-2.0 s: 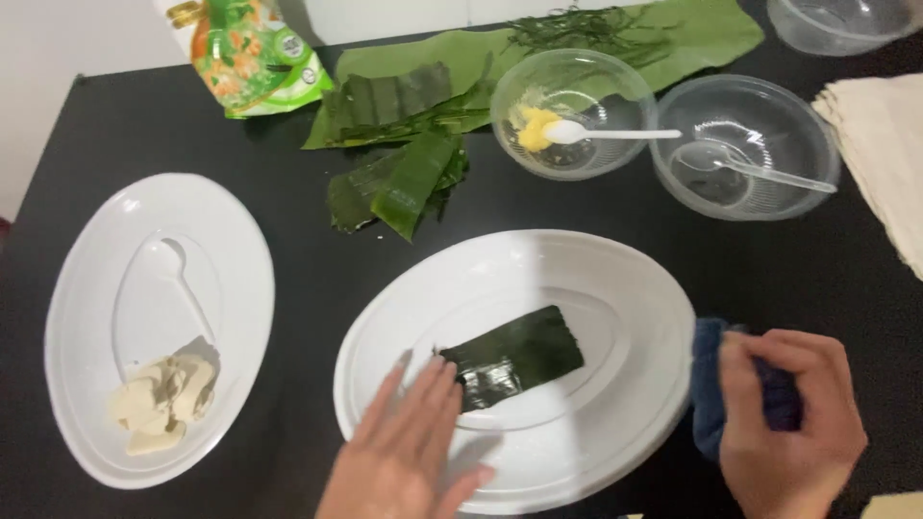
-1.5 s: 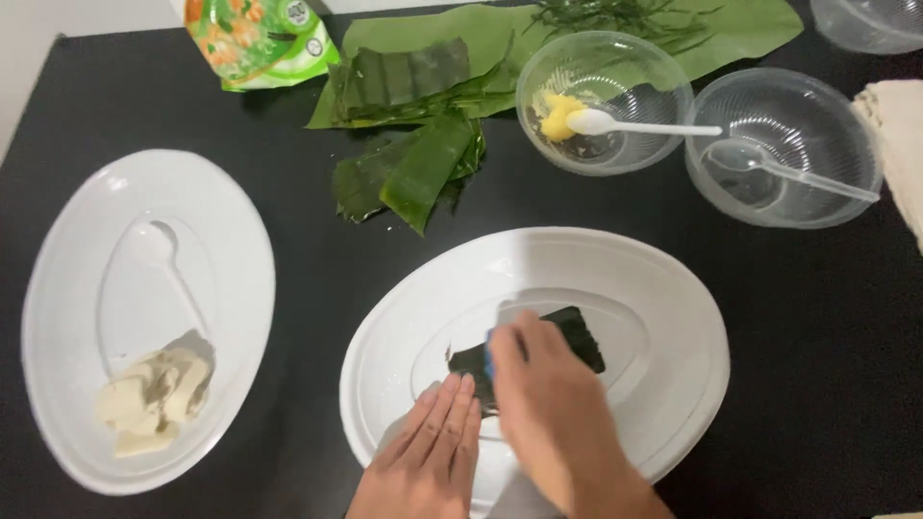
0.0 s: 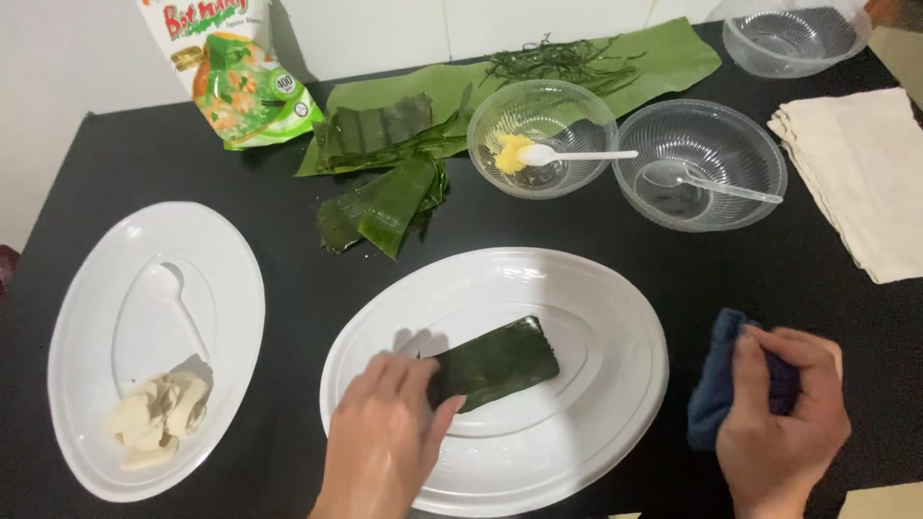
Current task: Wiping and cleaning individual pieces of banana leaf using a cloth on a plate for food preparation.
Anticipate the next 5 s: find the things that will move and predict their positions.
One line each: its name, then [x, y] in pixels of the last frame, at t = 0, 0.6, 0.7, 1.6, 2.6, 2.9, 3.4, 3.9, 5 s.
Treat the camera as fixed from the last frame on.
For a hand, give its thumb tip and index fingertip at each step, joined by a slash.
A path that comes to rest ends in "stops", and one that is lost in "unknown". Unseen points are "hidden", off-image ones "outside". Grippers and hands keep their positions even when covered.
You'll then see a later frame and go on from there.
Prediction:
blue cloth: [736, 378] [737, 385] [733, 385] [724, 377] [705, 350] [704, 355] [712, 373] [716, 387] [698, 380]
dark banana leaf piece: [490, 363] [491, 364] [487, 366] [314, 78] [417, 106] [388, 122] stops
light green banana leaf piece: [398, 205] [398, 205] [398, 205] [398, 205] [398, 205] [398, 205] [404, 184] [398, 172] [461, 363]
left hand: [462, 397]/[430, 363] [448, 377]/[438, 363] [444, 372]/[438, 358] [265, 11]/[294, 1] [411, 96]/[451, 62] [396, 76]/[405, 38] [394, 231]/[375, 193] [370, 190]/[368, 206] [371, 406]/[397, 349]
right hand: [754, 341]/[755, 340] [747, 344]/[748, 338] [747, 346]/[745, 337] [722, 339]/[720, 337] [700, 334]/[699, 324] [698, 334]/[698, 327] [704, 339]/[700, 333] [715, 346]/[707, 338] [703, 337]/[709, 339]

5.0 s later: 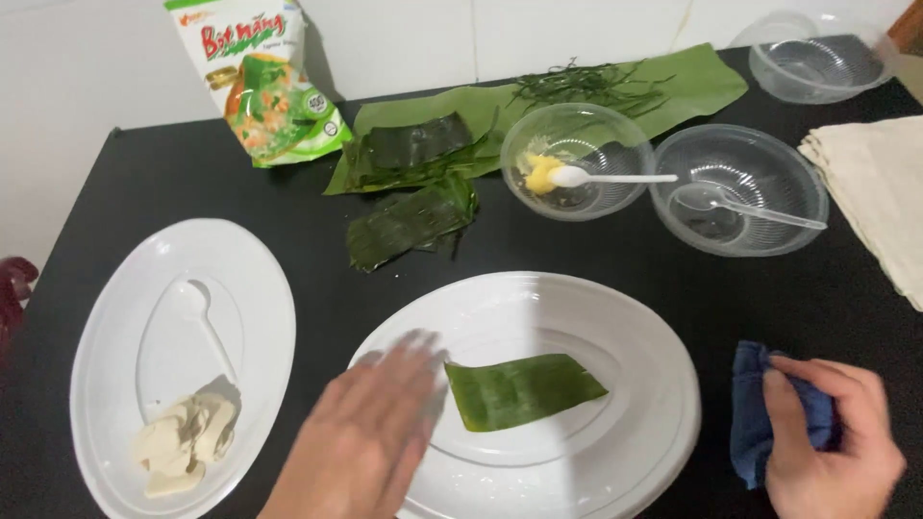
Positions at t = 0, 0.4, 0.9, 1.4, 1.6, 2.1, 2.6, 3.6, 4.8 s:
blue cloth: [773, 412] [463, 403] [488, 445] [500, 451] [538, 396] [468, 385] [477, 389] [539, 352] [608, 360]
light green banana leaf piece: [524, 391] [547, 373] [516, 385] [511, 389] [506, 397] [499, 411] [554, 372] [509, 382] [524, 385]
left hand: [428, 435]/[457, 375] [424, 455]/[445, 388] [435, 460]/[446, 377] [432, 454]/[449, 380] [435, 452]/[446, 366] [470, 480]/[468, 418] [493, 469]/[485, 423] [473, 454]/[483, 404] [505, 451]/[488, 417]
right hand: [776, 367]/[784, 369] [460, 410]/[445, 380] [480, 437]/[477, 423] [498, 443]/[494, 442] [529, 386]/[510, 376] [451, 369]/[452, 369] [454, 409]/[443, 362] [551, 342]/[554, 352] [618, 354]/[616, 352]

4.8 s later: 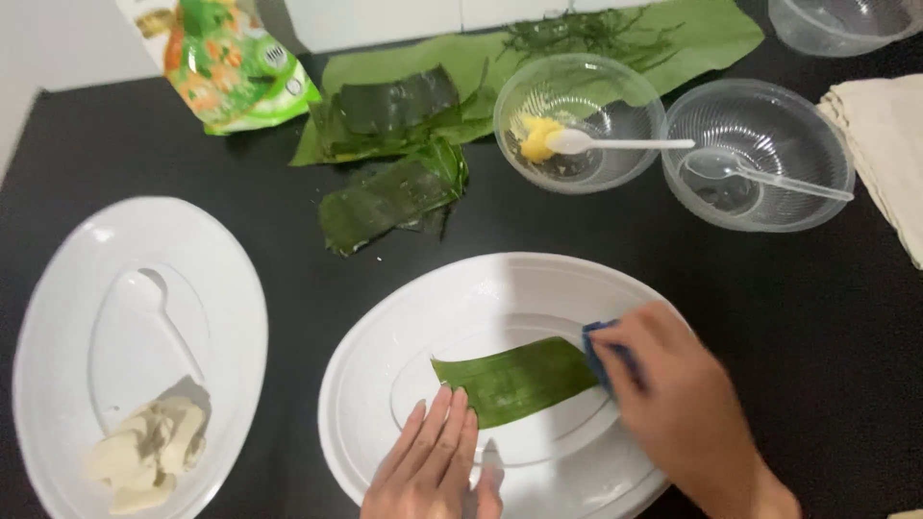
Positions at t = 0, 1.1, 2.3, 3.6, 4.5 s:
blue cloth: [609, 356] [783, 427] [731, 430] hidden [797, 429]
light green banana leaf piece: [515, 381] [539, 381] [536, 397] [548, 378] [554, 391]
left hand: [495, 455]/[476, 417] [476, 382]/[481, 377] outside/[483, 447] [480, 464]/[481, 430] [539, 427]/[498, 374]
right hand: [619, 350]/[617, 347] [777, 380]/[777, 375] [659, 387]/[660, 371] [517, 458]/[485, 404] [796, 377]/[787, 374]

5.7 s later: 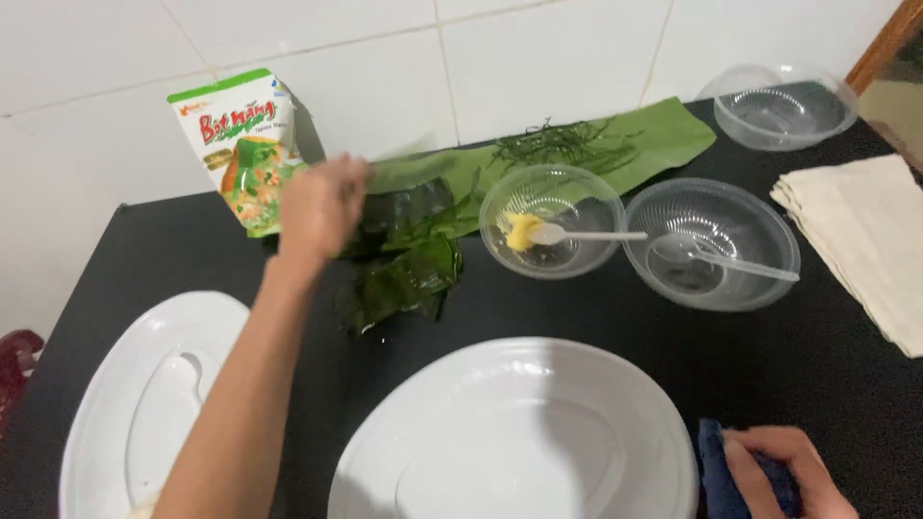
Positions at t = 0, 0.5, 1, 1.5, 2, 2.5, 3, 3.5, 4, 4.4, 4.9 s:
blue cloth: [736, 473] [734, 469] [734, 487] [741, 509] [741, 513] outside [730, 512] [449, 482] [528, 436] [482, 459] [534, 426]
light green banana leaf piece: [404, 173] [401, 212] stops
dark banana leaf piece with ragged edge: [399, 285] [399, 285] [399, 285] [396, 288] [398, 286] [507, 478] [505, 494] [532, 467] [493, 490] [481, 495] [494, 492]
left hand: [359, 197]/[359, 211] [402, 233]/[392, 237] [380, 285]/[352, 287] [370, 319]/[340, 306] [363, 294]/[371, 291] [469, 470]/[478, 476] outside/[447, 495] outside outside outside outside
right hand: [731, 448]/[724, 450] [725, 446]/[720, 444] [729, 448]/[719, 449] [734, 462]/[717, 454] [736, 467]/[720, 458] [729, 465]/[716, 456] [734, 468]/[726, 457] [428, 518]/[432, 482] [530, 456]/[537, 449] [495, 494]/[495, 482] [538, 449]/[541, 441]

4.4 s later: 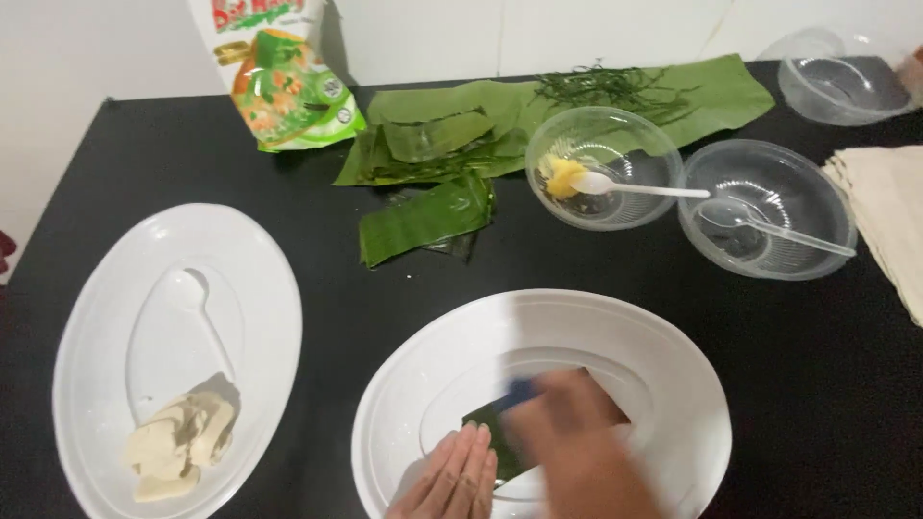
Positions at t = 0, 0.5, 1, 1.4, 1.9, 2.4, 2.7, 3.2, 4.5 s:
blue cloth: [519, 394] [575, 366] [808, 440] [813, 447] [800, 442] [702, 514] outside outside [595, 355]
dark banana leaf piece with ragged edge: [512, 428] [528, 426] [586, 431] [563, 435] [581, 403] [575, 450] [614, 388] [573, 401] [555, 401]
large white oval plate: [542, 425] [542, 425] [542, 425] [542, 425] [586, 436] [538, 430] [555, 407] [568, 401] [561, 401]
left hand: [480, 474]/[485, 458] [501, 477]/[493, 453] [576, 431]/[552, 428] [611, 425]/[602, 384] [564, 379]/[557, 351] [520, 410]/[495, 440] [551, 367]/[532, 399] [516, 410]/[482, 444] [507, 395]/[498, 446]
right hand: [532, 427]/[533, 416] [579, 388]/[580, 380] [819, 409]/[818, 398] [822, 414]/[815, 399] [803, 415]/[794, 397] [691, 515]/[665, 483] outside/[603, 510] outside [606, 358]/[610, 350]

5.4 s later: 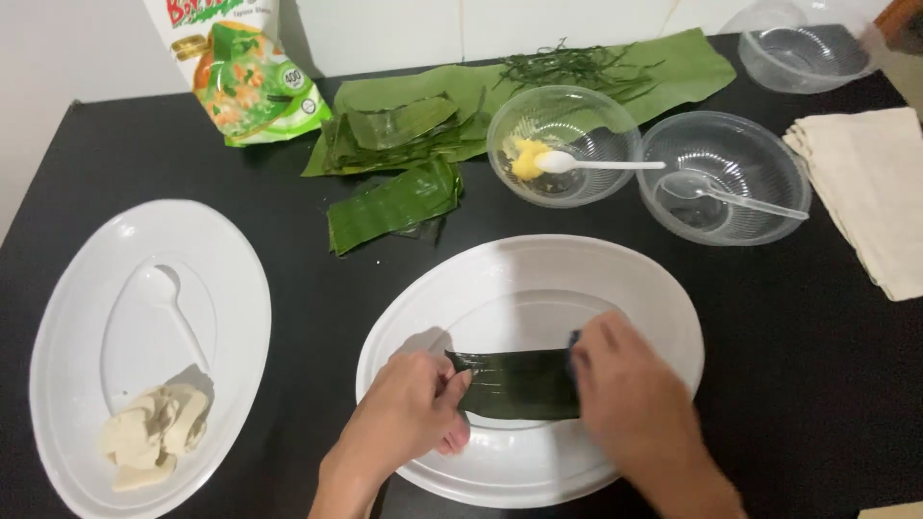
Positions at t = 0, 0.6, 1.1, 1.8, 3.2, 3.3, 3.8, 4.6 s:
blue cloth: [575, 353] [717, 409] [717, 415] [737, 414] [514, 358] [530, 364] [480, 419] [479, 430]
dark banana leaf piece with ragged edge: [519, 383] [545, 395] [555, 373] [531, 388] [521, 397] [520, 399] [545, 376] [562, 371]
left hand: [468, 376]/[453, 432] [493, 416]/[461, 475] [499, 419]/[529, 392] outside/[463, 437] [483, 486]/[468, 409] [468, 458]/[468, 395] [462, 437]/[463, 380] [467, 447]/[469, 392]
right hand: [588, 359]/[596, 361] [710, 373]/[711, 366] [710, 381]/[703, 374] [729, 379]/[737, 374] [511, 350]/[501, 350] [515, 361]/[505, 347] [481, 414]/[491, 420] [491, 414]/[490, 434]

